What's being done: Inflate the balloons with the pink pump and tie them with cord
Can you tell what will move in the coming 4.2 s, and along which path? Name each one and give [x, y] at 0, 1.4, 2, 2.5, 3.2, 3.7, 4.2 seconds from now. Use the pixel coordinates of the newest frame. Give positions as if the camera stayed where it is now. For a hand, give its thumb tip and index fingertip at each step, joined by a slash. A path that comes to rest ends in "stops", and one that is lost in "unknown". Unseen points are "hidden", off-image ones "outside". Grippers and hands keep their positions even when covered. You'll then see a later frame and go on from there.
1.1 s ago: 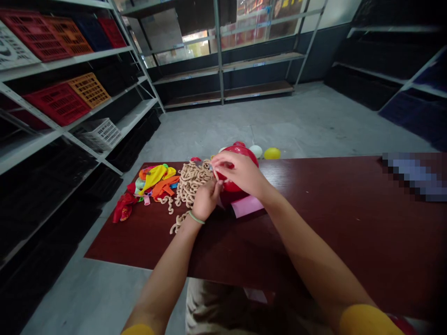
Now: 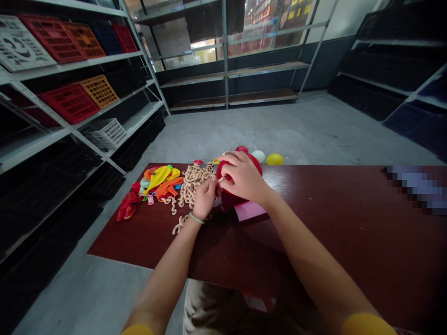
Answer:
red balloon: [240, 176] [229, 177] [227, 175] [227, 176] [224, 171] [217, 162] [215, 164]
beige curved cord tie: [220, 181] [221, 183] [212, 180] [214, 180] [214, 179] [207, 176] [211, 180]
left hand: [216, 176]/[219, 193] [224, 181]/[219, 184] [216, 177]/[213, 179] [218, 178]/[213, 181] [208, 175]/[208, 179] [202, 172]/[202, 177] [210, 177]/[209, 181]
right hand: [222, 177]/[224, 180] [225, 174]/[222, 177] [220, 181]/[221, 185] [220, 179]/[221, 179] [224, 177]/[223, 179] [224, 166]/[228, 174] [216, 170]/[224, 188]

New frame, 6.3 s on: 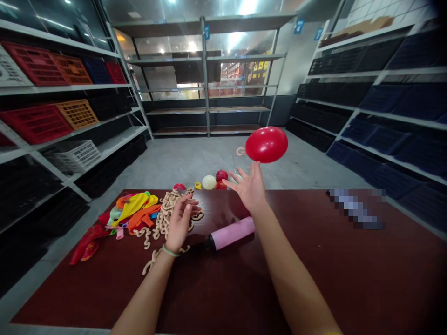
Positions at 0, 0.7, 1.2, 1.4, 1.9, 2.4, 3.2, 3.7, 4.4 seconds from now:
orange printed balloon: [141, 219] [141, 219] [147, 213] [147, 212] [148, 212] [162, 204] [193, 207] [195, 212] [193, 204]
pink hand pump: [230, 234] [230, 234] [230, 234] [230, 234] [230, 234] [229, 238] [240, 220] [237, 221] [235, 222]
left hand: [190, 204]/[191, 196] [176, 198]/[178, 195] [147, 214]/[148, 213] [150, 220]/[146, 223] [148, 216]/[148, 219] [160, 200]/[162, 201] [189, 200]/[194, 200] [188, 200]/[193, 200] [198, 203]/[200, 200]
right hand: [260, 162]/[254, 159] [198, 191]/[198, 185] [178, 218]/[176, 213] [176, 225]/[173, 219] [179, 223]/[175, 219] [225, 250]/[216, 230] [239, 227]/[235, 209] stops

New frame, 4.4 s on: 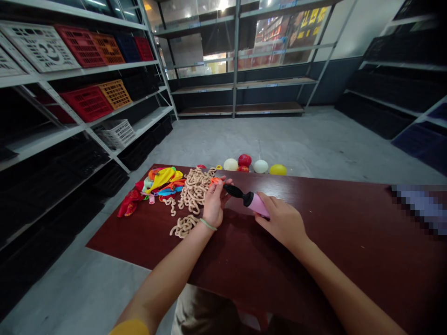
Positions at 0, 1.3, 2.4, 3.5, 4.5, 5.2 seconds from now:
orange printed balloon: [216, 181] [204, 186] [167, 174] [180, 172] [184, 165] [158, 171]
pink hand pump: [260, 205] [248, 207] [250, 210] [246, 213] [241, 211] [250, 209]
left hand: [221, 180]/[224, 179] [207, 182]/[218, 179] [186, 171]/[188, 178] [198, 175]/[201, 185] [203, 174]/[210, 186] [180, 172]/[187, 184]
right hand: [259, 211]/[258, 194] [243, 215]/[250, 203] [249, 218]/[248, 199] [243, 221]/[242, 201] [240, 221]/[247, 208] [249, 217]/[255, 203]

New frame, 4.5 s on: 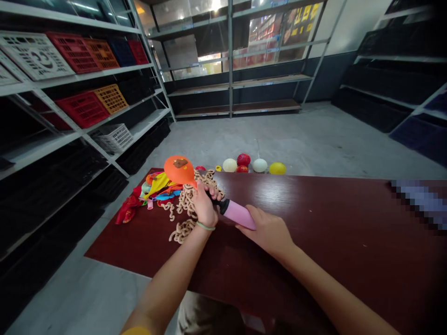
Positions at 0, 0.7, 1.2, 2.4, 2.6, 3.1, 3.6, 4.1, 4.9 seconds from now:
orange printed balloon: [180, 170] [153, 178] [163, 180] [167, 179] [179, 172] [148, 184] [181, 185] [163, 171] [168, 176]
pink hand pump: [240, 214] [247, 212] [245, 210] [245, 211] [245, 211] [255, 206] [246, 212] stops
left hand: [200, 178]/[207, 189] [176, 177]/[183, 188] [185, 177]/[191, 189] [195, 179]/[200, 189] [206, 180]/[212, 191] [174, 176]/[182, 184] [205, 182]/[211, 191] [196, 180]/[205, 188] [201, 180]/[207, 190]
right hand: [239, 224]/[246, 210] [248, 219]/[254, 204] [248, 218]/[253, 204] [248, 218]/[253, 206] [246, 219]/[251, 207] [257, 212]/[261, 199] [247, 219]/[251, 207] stops

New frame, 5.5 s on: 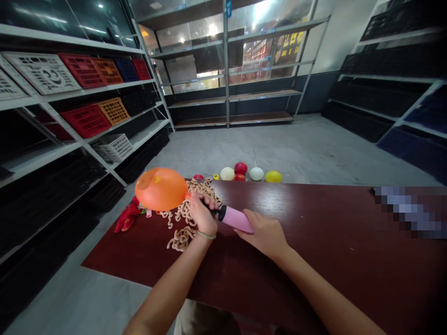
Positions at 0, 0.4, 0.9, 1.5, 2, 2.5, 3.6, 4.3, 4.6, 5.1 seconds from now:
orange printed balloon: [161, 189] [155, 187] [170, 184] [149, 196] [170, 177] [146, 182] [165, 168] [132, 142] [180, 174] [115, 161]
pink hand pump: [237, 220] [244, 216] [237, 222] [245, 215] [234, 216] [237, 213] [237, 213] [239, 213] [246, 212] [235, 216]
left hand: [192, 189]/[197, 197] [185, 185]/[190, 194] [199, 189]/[204, 198] [174, 186]/[178, 193] [196, 187]/[200, 195] [176, 178]/[180, 185] [200, 177]/[204, 186] [175, 153]/[181, 163] [216, 176]/[221, 187] [162, 165]/[167, 174]
right hand: [239, 227]/[243, 215] [247, 225]/[250, 209] [238, 229]/[243, 217] [245, 223]/[250, 208] [238, 226]/[244, 214] [240, 222]/[245, 212] [240, 219]/[245, 209] [241, 220]/[244, 208] [247, 217]/[249, 206] [239, 221]/[242, 211]

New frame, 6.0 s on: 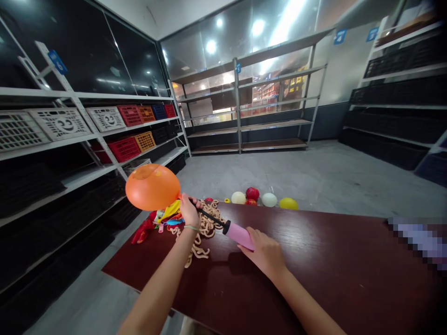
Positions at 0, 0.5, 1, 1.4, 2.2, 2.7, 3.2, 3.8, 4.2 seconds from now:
orange printed balloon: [152, 187] [180, 204] [163, 215] [180, 214] [171, 217] [166, 219] [169, 209] [182, 196] [162, 217]
pink hand pump: [240, 235] [239, 231] [253, 229] [251, 227] [251, 227] [249, 232] [268, 225] [249, 228] [263, 224]
left hand: [188, 191]/[191, 199] [207, 205]/[212, 213] [197, 207]/[203, 212] [210, 205]/[219, 213] [209, 205]/[217, 214] [203, 208]/[211, 215] [209, 204]/[216, 212] [214, 203]/[220, 212] [196, 201]/[201, 209]
right hand: [245, 242]/[247, 231] [247, 242]/[249, 230] [265, 235]/[264, 223] [263, 233]/[258, 220] [265, 235]/[259, 221] [261, 239]/[257, 225] [282, 230]/[278, 219] [263, 236]/[257, 223] [278, 229]/[276, 217]

